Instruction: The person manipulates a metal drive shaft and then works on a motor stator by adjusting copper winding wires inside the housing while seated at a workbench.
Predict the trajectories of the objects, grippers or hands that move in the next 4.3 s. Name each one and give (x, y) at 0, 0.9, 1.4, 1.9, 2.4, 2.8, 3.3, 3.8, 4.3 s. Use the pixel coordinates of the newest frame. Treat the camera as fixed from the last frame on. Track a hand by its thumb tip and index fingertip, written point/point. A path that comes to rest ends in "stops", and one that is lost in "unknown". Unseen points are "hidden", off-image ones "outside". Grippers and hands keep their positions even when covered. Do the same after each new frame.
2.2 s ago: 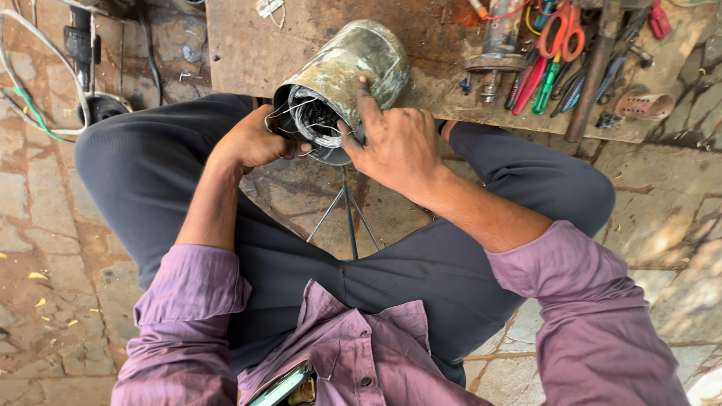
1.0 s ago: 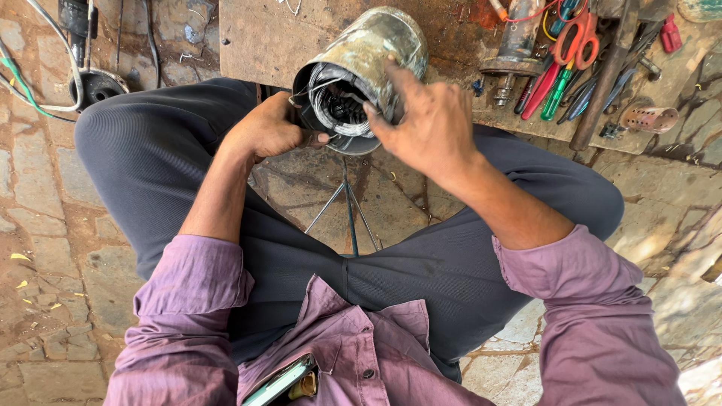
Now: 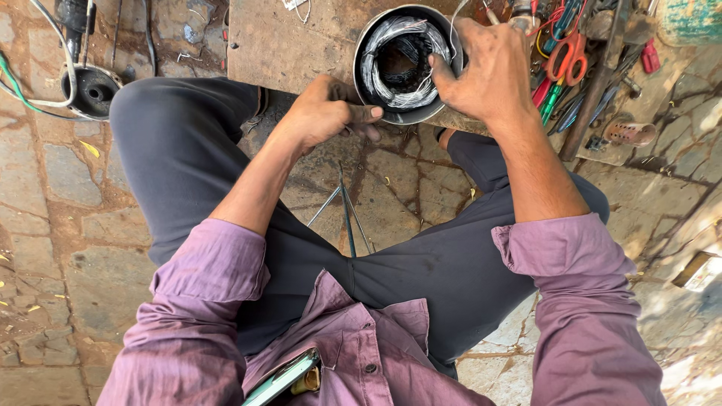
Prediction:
cylindrical metal motor stator with windings: (407, 64) (408, 52) (407, 51) (411, 53) (406, 47) (359, 68) (360, 72) (352, 75) (352, 75)
left hand: (380, 112)/(370, 116) (391, 97)/(380, 105) (326, 18)/(343, 49) (345, 15)/(351, 15) (369, 64)/(355, 12) (336, 119)/(320, 92) (345, 133)/(347, 115) stops
right hand: (440, 58)/(449, 28) (439, 44)/(456, 4) (413, 83)/(418, 75) (407, 95)/(415, 89) (402, 109)/(412, 108) (373, 147)/(377, 140) (370, 155)/(380, 149) (363, 153)/(370, 148) (363, 150)/(370, 144)

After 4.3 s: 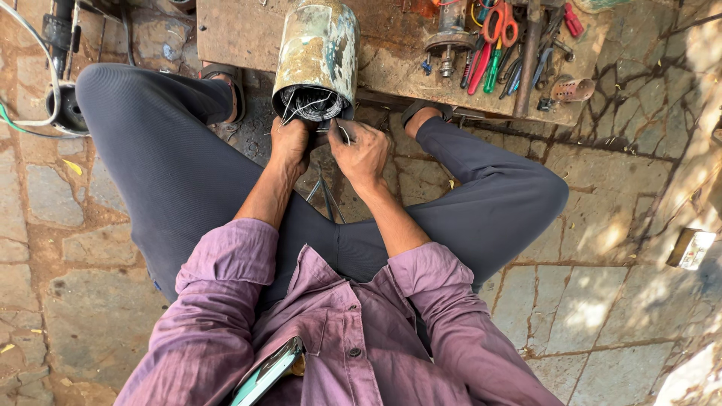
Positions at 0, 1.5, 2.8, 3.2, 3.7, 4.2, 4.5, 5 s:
cylindrical metal motor stator with windings: (317, 63) (340, 13) stops
left hand: (315, 115)/(316, 103) (313, 3)/outside outside outside outside outside outside outside
right hand: (331, 122)/(338, 119) (501, 36)/(457, 34) outside outside outside outside outside outside

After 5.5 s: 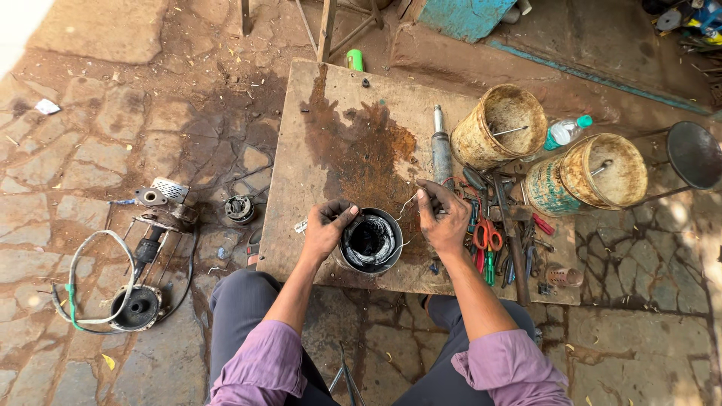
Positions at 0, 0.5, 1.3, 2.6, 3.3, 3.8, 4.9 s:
left hand: (356, 209)/(358, 211) (360, 211)/(363, 212) (363, 211)/(363, 211) (358, 206)/(361, 200) (350, 202)/(350, 199) (335, 195)/(339, 195) (328, 195)/(330, 197)
right hand: (420, 190)/(421, 181) (421, 191)/(422, 182) (420, 191)/(420, 183) (412, 181)/(413, 174) (425, 188)/(422, 185) (445, 187)/(442, 187) (488, 186)/(487, 193)

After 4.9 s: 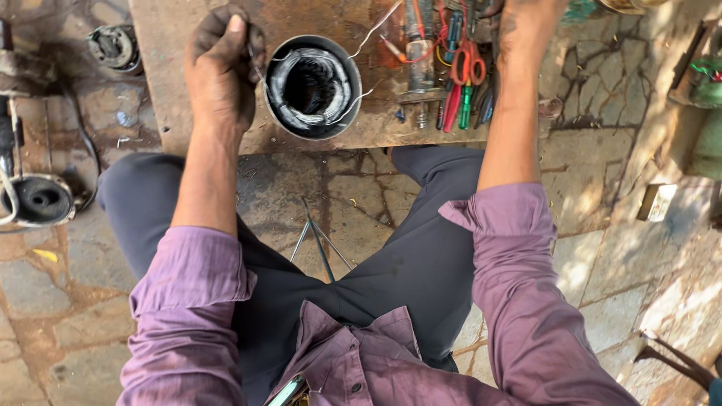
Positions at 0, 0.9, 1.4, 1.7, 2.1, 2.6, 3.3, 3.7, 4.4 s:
continuity tester with red wire and probes: (411, 59) (426, 43) (430, 49) (440, 42) (580, 203) (372, 293) (376, 166) (344, 129) (346, 114)
left hand: (236, 18)/(240, 21) (243, 18)/(245, 18) (246, 16)/(246, 17) (243, 15)/(243, 14) (223, 61)/(221, 49) (327, 149)/(340, 156) (219, 40)/(231, 24) outside (272, 13)/(270, 7)
right hand: outside (437, 29)/(457, 14) outside outside (712, 47)/(644, 56) (441, 397)/outside outside outside outside

